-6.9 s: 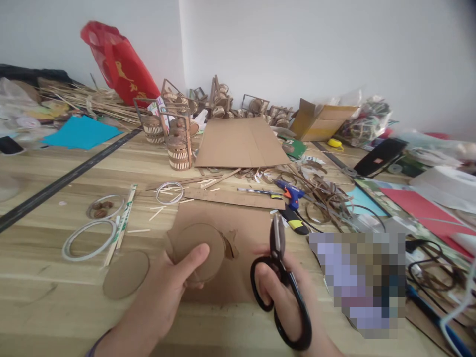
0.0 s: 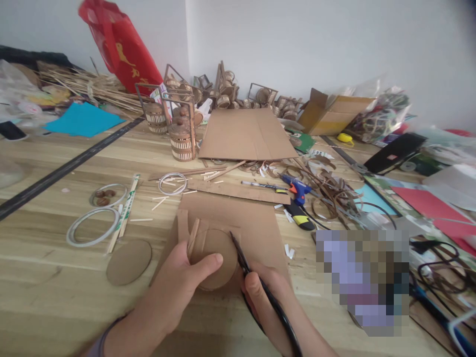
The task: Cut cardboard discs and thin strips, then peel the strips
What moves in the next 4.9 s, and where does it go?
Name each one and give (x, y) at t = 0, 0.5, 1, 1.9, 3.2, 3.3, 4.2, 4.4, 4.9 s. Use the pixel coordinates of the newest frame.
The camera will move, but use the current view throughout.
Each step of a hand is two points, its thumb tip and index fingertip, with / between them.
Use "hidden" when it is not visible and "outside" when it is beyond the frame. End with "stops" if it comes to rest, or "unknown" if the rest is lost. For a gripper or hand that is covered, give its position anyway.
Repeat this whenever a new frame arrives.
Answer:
left hand: (223, 248)/(218, 230) (230, 250)/(225, 270) (226, 248)/(219, 269) (229, 252)/(216, 278) (220, 244)/(218, 263) (221, 245)/(217, 260) (226, 250)/(220, 265) (223, 248)/(220, 267) (218, 246)/(213, 262)
right hand: (244, 271)/(249, 294) (252, 284)/(232, 298) (252, 296)/(227, 292) (252, 290)/(229, 298) (250, 291)/(235, 301) (249, 298)/(237, 301) (249, 289)/(243, 305) (247, 288)/(242, 304) (246, 288)/(242, 309)

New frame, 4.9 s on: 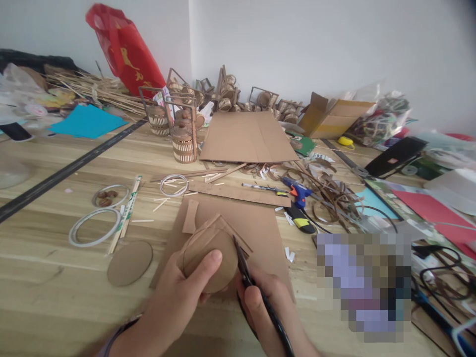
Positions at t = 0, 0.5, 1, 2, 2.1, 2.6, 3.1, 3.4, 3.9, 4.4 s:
left hand: (219, 248)/(213, 264) (227, 248)/(220, 267) (227, 250)/(220, 261) (226, 250)/(221, 262) (222, 245)/(219, 250) (220, 246)/(219, 252) (221, 247)/(219, 253) (222, 246)/(221, 248) (225, 246)/(218, 257) (228, 250)/(225, 260)
right hand: (246, 289)/(242, 311) (249, 292)/(241, 304) (250, 296)/(225, 295) (247, 288)/(242, 307) (247, 287)/(242, 308) (253, 304)/(235, 298) (251, 295)/(243, 308) (248, 292)/(243, 308) (248, 289)/(240, 302) (252, 294)/(238, 249)

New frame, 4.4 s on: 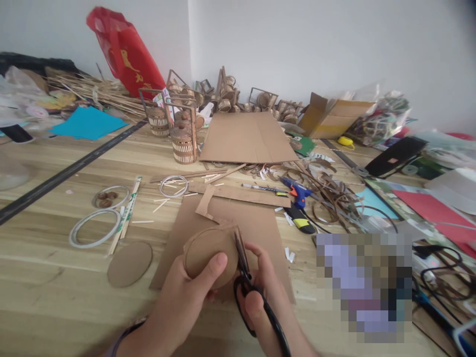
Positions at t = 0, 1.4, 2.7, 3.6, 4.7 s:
cardboard disc stacked on a cardboard piece: (211, 258) (210, 258) (210, 262) (211, 265) (215, 268)
left hand: (228, 250)/(224, 260) (219, 247)/(213, 248) (218, 248)/(212, 254) (221, 249)/(216, 252) (224, 256)/(215, 254)
right hand: (250, 294)/(238, 249) (249, 297)/(228, 260) (249, 297)/(218, 272) (252, 301)/(224, 267) (258, 307)/(227, 247)

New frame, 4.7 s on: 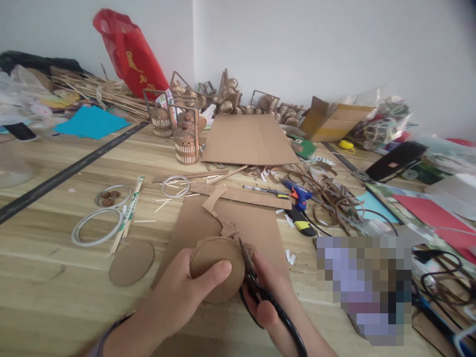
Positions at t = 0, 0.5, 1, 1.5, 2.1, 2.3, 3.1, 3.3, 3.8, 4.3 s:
black-handled scissors: (260, 293) (260, 293) (259, 294) (258, 292) (251, 297) stops
cardboard disc stacked on a cardboard piece: (217, 269) (217, 270) (216, 272) (214, 267) (209, 277) (209, 278) (209, 279) stops
left hand: (226, 257)/(217, 255) (228, 258)/(221, 260) (231, 261)/(228, 262) (226, 251)/(220, 235) (222, 247)/(217, 260) (222, 248)/(216, 263) (222, 250)/(216, 267) (222, 251)/(217, 267) (222, 250)/(215, 266) (222, 250)/(213, 266)
right hand: (261, 307)/(229, 248) (260, 309)/(231, 281) (260, 306)/(240, 296) (253, 303)/(226, 272) (253, 316)/(225, 278) unknown

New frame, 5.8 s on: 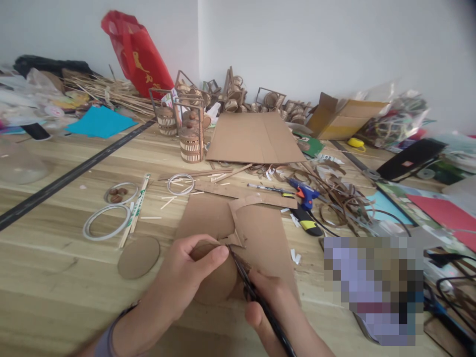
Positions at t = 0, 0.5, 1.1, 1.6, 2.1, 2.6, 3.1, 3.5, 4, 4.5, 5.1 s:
left hand: (228, 246)/(223, 258) (226, 249)/(223, 261) (230, 254)/(228, 266) (231, 254)/(227, 268) (231, 254)/(225, 267) (229, 254)/(216, 267) (230, 250)/(227, 253) (230, 255)/(228, 259) (230, 255)/(230, 258) (228, 256)/(229, 256) (230, 261)/(231, 264)
right hand: (248, 318)/(234, 307) (260, 336)/(222, 271) (227, 287)/(220, 274) (263, 335)/(225, 293) (256, 322)/(245, 313) (249, 321)/(219, 299) (245, 333)/(221, 260) (238, 321)/(225, 254) (245, 318)/(222, 258) (244, 317)/(217, 259) (248, 331)/(223, 260)

